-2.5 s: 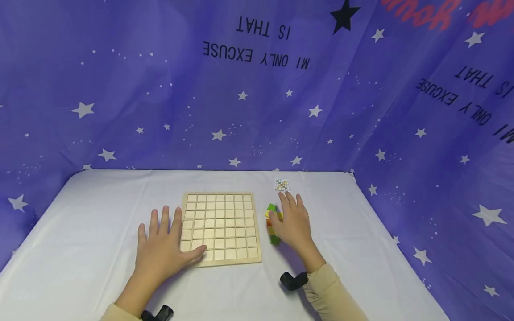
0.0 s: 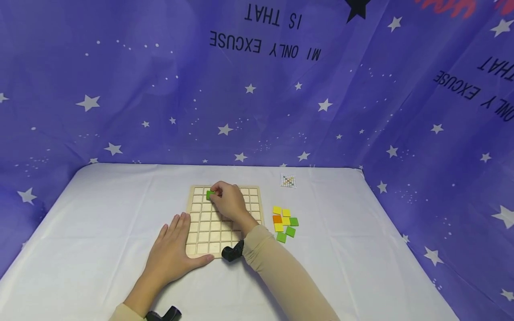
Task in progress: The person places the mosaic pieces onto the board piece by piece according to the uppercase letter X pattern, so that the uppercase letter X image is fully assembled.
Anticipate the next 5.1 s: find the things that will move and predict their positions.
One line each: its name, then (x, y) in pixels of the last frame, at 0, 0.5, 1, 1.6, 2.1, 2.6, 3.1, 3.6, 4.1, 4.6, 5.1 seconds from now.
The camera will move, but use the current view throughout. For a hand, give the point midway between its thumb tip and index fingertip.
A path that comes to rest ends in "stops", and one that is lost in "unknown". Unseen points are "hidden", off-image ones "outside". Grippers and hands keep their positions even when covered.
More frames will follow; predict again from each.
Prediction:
green square tile: (294, 221) (294, 221) (294, 221) (294, 221) (294, 220) (296, 218) (262, 206) (217, 204) stops
right hand: (208, 194) (205, 196) (205, 201) (250, 205) (290, 216) (294, 220) (259, 206) (214, 204) (213, 206) (219, 212) (265, 215)

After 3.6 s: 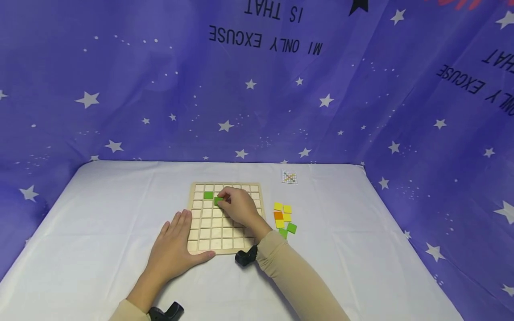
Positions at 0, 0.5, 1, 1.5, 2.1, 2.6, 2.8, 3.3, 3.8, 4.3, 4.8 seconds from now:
orange square tile: (279, 215) (279, 215) (279, 215) (278, 214) (278, 214) (273, 214) (269, 208) (236, 208) (227, 211) stops
right hand: (215, 201) (214, 203) (220, 209) (266, 212) (277, 218) (270, 216) (266, 211) (233, 210) (224, 210) (225, 213) (244, 217)

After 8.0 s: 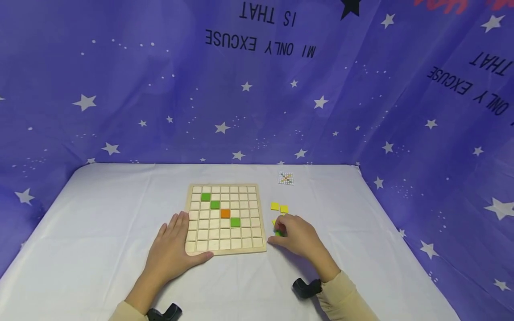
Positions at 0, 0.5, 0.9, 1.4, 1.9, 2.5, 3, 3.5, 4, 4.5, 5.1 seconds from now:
green square tile: (279, 234) (280, 234) (272, 231) (247, 229) stops
yellow square tile: (275, 206) (275, 206) (275, 206) (275, 206) (275, 206) (274, 206) (271, 204) (248, 194) stops
right hand: (271, 238) (278, 240) (270, 234) (245, 231) (244, 233) (268, 208) (271, 206) (247, 195) (242, 196) (251, 199) (280, 211)

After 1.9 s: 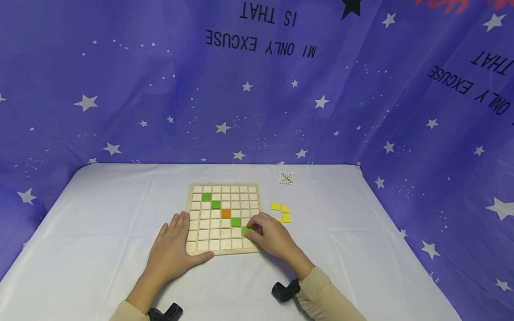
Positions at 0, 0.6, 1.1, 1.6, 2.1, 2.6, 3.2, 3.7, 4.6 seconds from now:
yellow square tile: (275, 206) (275, 206) (272, 204) (248, 194) stops
yellow square tile: (285, 209) (285, 209) (285, 209) (285, 209) (285, 209) (285, 209) (284, 208) (285, 207) (240, 200)
right hand: (245, 233) (268, 208) (271, 206) (248, 195) (242, 196) (252, 199) (281, 211) (282, 209) (236, 201)

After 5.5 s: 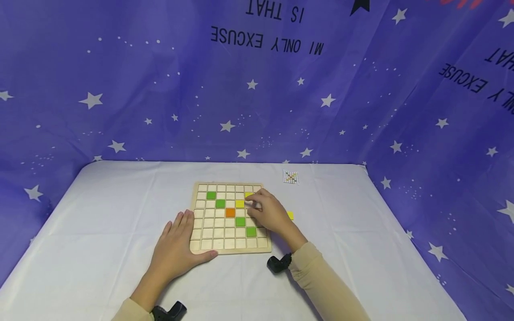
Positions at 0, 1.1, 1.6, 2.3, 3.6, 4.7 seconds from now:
yellow square tile: (291, 215) (287, 213) (245, 212) (219, 221) stops
yellow square tile: (282, 223) (282, 223) (282, 223) (282, 223) hidden (261, 218)
right hand: (245, 205) (285, 215) (244, 214) (216, 222) (263, 220) (258, 220)

